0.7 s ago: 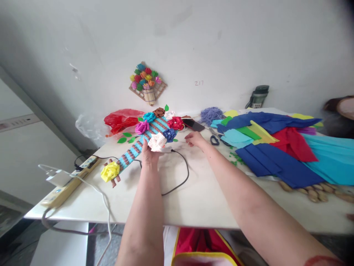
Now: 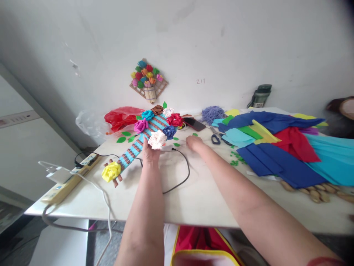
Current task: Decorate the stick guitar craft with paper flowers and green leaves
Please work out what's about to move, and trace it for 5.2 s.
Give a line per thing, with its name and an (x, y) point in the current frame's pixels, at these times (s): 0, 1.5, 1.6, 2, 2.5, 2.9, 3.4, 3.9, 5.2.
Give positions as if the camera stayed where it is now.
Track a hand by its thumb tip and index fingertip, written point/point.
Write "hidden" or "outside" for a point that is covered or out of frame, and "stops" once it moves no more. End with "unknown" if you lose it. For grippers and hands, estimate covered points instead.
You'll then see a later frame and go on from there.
green paper leaf: (177, 146) (177, 146) (177, 146) (177, 146) (178, 149) hidden hidden hidden (194, 129)
right hand: (188, 144)/(187, 144) (189, 147)/(186, 144) (189, 146)/(187, 144) (179, 147)/(177, 144) (182, 148)/(178, 149) (192, 132)/(187, 128) (178, 142)/(177, 141) (175, 145)/(174, 143) (189, 128)/(190, 130)

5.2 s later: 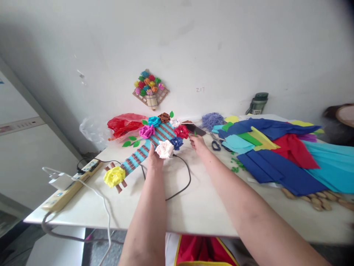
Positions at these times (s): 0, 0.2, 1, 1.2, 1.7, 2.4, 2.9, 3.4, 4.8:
green paper leaf: (195, 136) (194, 139) (186, 143) (193, 136) (193, 136) (195, 131) (194, 132) stops

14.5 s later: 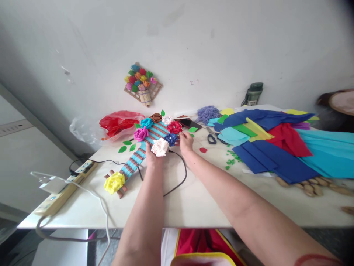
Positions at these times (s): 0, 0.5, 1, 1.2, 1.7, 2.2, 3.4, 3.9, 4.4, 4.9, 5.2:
green paper leaf: (192, 130) (193, 129) (191, 129) (190, 129) (189, 129) (189, 130) (187, 131) (187, 134) (187, 133) (185, 135) (183, 134)

